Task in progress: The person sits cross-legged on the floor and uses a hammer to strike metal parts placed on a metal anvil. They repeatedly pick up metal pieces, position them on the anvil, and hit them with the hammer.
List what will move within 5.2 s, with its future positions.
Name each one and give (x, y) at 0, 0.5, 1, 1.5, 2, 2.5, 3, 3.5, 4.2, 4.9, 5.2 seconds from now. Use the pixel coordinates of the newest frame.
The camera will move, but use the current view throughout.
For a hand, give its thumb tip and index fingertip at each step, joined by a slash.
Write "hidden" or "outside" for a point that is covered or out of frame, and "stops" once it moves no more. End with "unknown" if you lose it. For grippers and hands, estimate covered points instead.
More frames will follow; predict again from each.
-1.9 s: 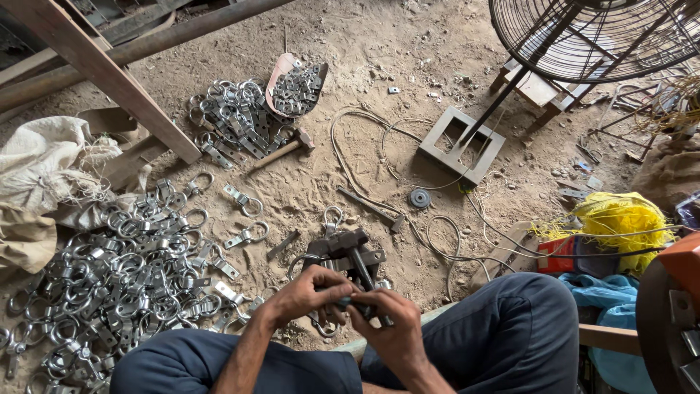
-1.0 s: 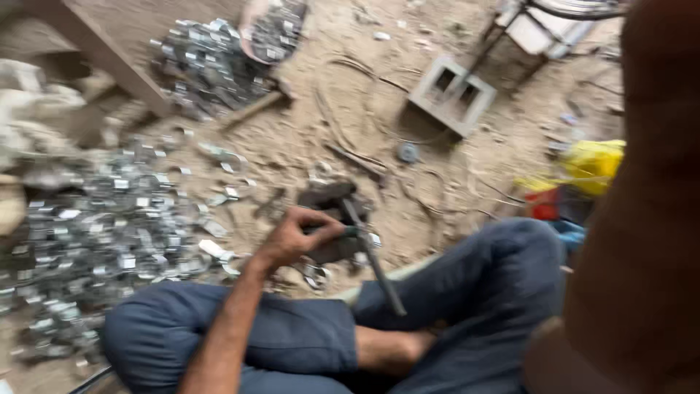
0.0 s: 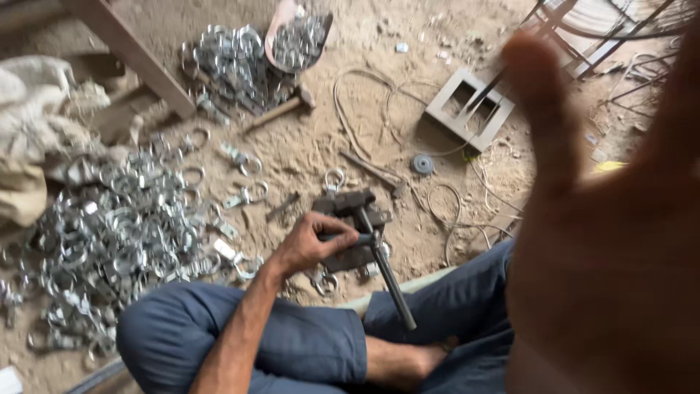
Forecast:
metal-handled hammer: (375, 243) (375, 243) (375, 243) (375, 243) (375, 243) (375, 243) (375, 243) (375, 243) (375, 243) (368, 234) (381, 225)
dark steel punch: (348, 238) (347, 229) (359, 257) (357, 267) (364, 236) (361, 238) (362, 235) (347, 213) (333, 211) (298, 217) (264, 190)
steel ring with strap bracket: (324, 226) (324, 226) (324, 226) (324, 226) (324, 226) (324, 226) (324, 226) (324, 226) (324, 226) (323, 218) (310, 210)
left hand: (355, 238)/(355, 236) (358, 236)/(359, 226) (349, 243)/(358, 262) (341, 220)/(369, 246) (353, 231)/(351, 258) (354, 231)/(351, 260) (354, 233)/(349, 259) (333, 221)/(340, 241) (342, 220)/(338, 215) (303, 231)/(291, 225) (269, 208)/(249, 191)
right hand: (412, 229)/(410, 208) (453, 312)/(452, 302) (365, 283)/(369, 242) (362, 280)/(362, 262) (561, 203)/(508, 173) (669, 180)/(645, 138) outside (529, 208)/(529, 171) (384, 256)/(389, 229) (378, 262)/(377, 235) (390, 264)/(395, 230)

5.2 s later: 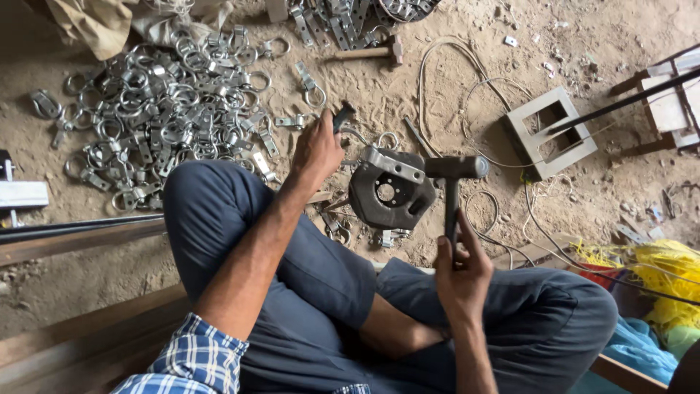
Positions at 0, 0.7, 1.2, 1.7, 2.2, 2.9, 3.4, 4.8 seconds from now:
metal-handled hammer: (452, 201) (454, 191) (460, 206) (461, 207) (422, 187) (417, 188) (421, 184) (408, 188)
dark steel punch: (340, 117) (344, 127) (337, 126) (317, 127) (314, 117) (309, 118) (308, 118) (298, 116)
steel ring with strap bracket: (374, 156) (377, 157) (380, 155) (363, 159) (355, 152) (357, 148) (355, 149) (346, 146)
left hand: (337, 136)/(325, 111) (334, 144)/(331, 120) (345, 141)/(344, 138) (340, 128)/(327, 137) (337, 129)/(320, 126) (320, 125)/(319, 125) (321, 126)/(317, 126) (321, 126)/(303, 124)
right hand: (442, 241)/(462, 212) (443, 231)/(461, 205) (450, 247)/(470, 223) (454, 248)/(476, 225) (420, 225)/(432, 201) (419, 233)/(425, 202) (423, 229)/(430, 202) (413, 232)/(420, 209)

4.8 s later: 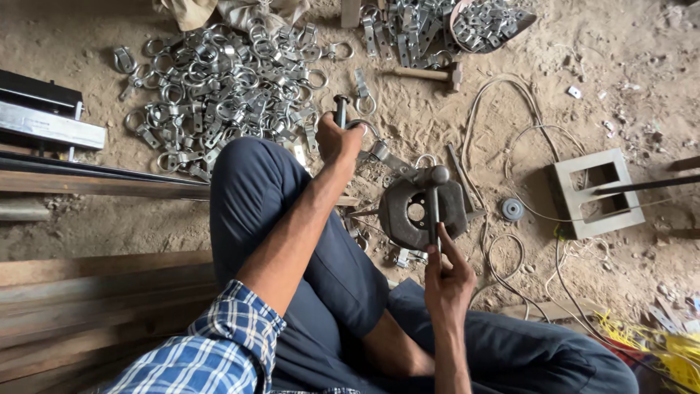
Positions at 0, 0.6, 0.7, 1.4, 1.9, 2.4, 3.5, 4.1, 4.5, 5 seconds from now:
metal-handled hammer: (433, 205) (440, 207) (438, 207) (448, 211) (451, 213) (432, 215) (428, 207) (436, 209) (443, 211) (437, 215)
left hand: (361, 127)/(343, 122) (360, 122)/(343, 121) (360, 120)/(342, 119) (354, 126)/(342, 120) (354, 131)/(343, 124) (354, 115)/(340, 123) (348, 121)/(341, 124) (352, 124)/(345, 123) (357, 124)/(349, 124) (362, 126)/(353, 127)
right hand: (431, 247)/(443, 226) (440, 251)/(452, 230) (438, 252)/(448, 230) (445, 257)/(457, 236) (447, 261)/(458, 238) (433, 256)/(440, 232) (430, 248)/(439, 226) (435, 249)/(446, 226) (448, 251)/(467, 225) (437, 253)/(447, 233)

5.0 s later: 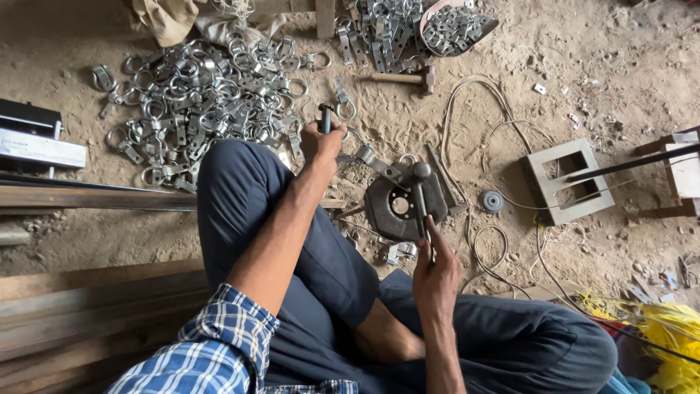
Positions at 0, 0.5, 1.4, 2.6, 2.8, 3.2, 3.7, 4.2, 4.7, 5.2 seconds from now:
metal-handled hammer: (420, 202) (452, 210) (459, 219) (507, 237) (506, 237) (500, 244) (497, 246) (499, 248) (482, 214) (468, 207)
dark steel punch: (325, 120) (346, 131) (357, 142) (366, 174) stops
steel ring with strap bracket: (366, 155) (384, 168) (391, 177) (401, 201) (402, 203) (399, 206) stops
left hand: (344, 127)/(335, 129) (356, 145)/(352, 142) (368, 157)/(359, 156) (368, 187)/(359, 178) (369, 193)/(357, 178) (374, 194)/(357, 179) (367, 192)/(356, 182) (367, 195)/(353, 186) (369, 202)/(352, 188) (369, 195)/(354, 175)
right hand: (423, 239)/(431, 219) (450, 249)/(460, 228) (474, 260)/(468, 230) (502, 256)/(491, 255) (499, 255)/(491, 259) (489, 258)/(485, 260) (480, 260)/(481, 261) (483, 263)/(480, 262) (457, 230)/(468, 213) (452, 238)/(457, 211)

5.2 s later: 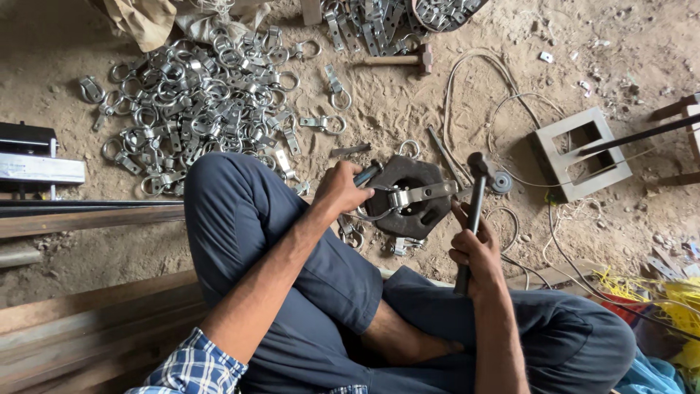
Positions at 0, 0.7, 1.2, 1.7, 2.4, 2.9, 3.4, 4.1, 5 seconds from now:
metal-handled hammer: (476, 201) (475, 216) (477, 219) (473, 224) (480, 232) (477, 233) (472, 233) (466, 232) (465, 233)
dark steel punch: (366, 175) (366, 170) (365, 151) (384, 157) (379, 170) (379, 163) (379, 142) (379, 141) (372, 138)
left hand: (371, 192)/(355, 171) (372, 179)/(360, 162) (375, 158)/(361, 154) (389, 165)/(380, 157) (387, 184)/(377, 165) (383, 176)/(377, 156) (390, 145)/(380, 138) (393, 149)/(387, 153) (389, 155)/(372, 149)
right hand: (460, 235)/(465, 205) (463, 228)/(461, 218) (457, 230)/(465, 218) (455, 233)/(459, 225) (474, 231)/(470, 234) (476, 233)/(467, 237) (477, 230)/(462, 234) (472, 229)/(455, 232) (472, 227)/(454, 233)

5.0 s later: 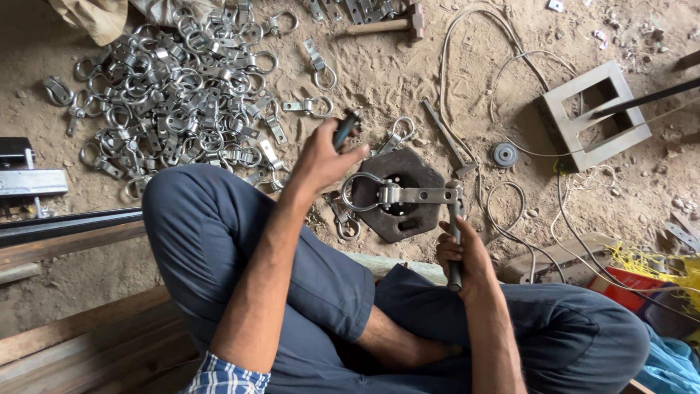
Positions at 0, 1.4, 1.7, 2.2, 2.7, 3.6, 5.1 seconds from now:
metal-handled hammer: (455, 223) (527, 212) (516, 181) (510, 180) (518, 183) (516, 180) (512, 181)
dark steel punch: (345, 130) (451, 207) (452, 206) (452, 203) (462, 198) stops
steel ring with strap bracket: (389, 195) (389, 195) (389, 195) (378, 186) (377, 183) (377, 182) (388, 184)
left hand: (364, 149)/(347, 142) (461, 216)/(473, 193) (462, 216)/(472, 191) (443, 215)/(442, 189) (445, 199)/(439, 189) (439, 201)/(439, 186) (452, 206)/(454, 185)
right hand: (462, 217)/(444, 223) (504, 218)/(502, 216) (477, 200)/(498, 184) (476, 196)/(496, 182) (496, 192)/(495, 201) (499, 188)/(491, 197) (495, 192)/(494, 198)

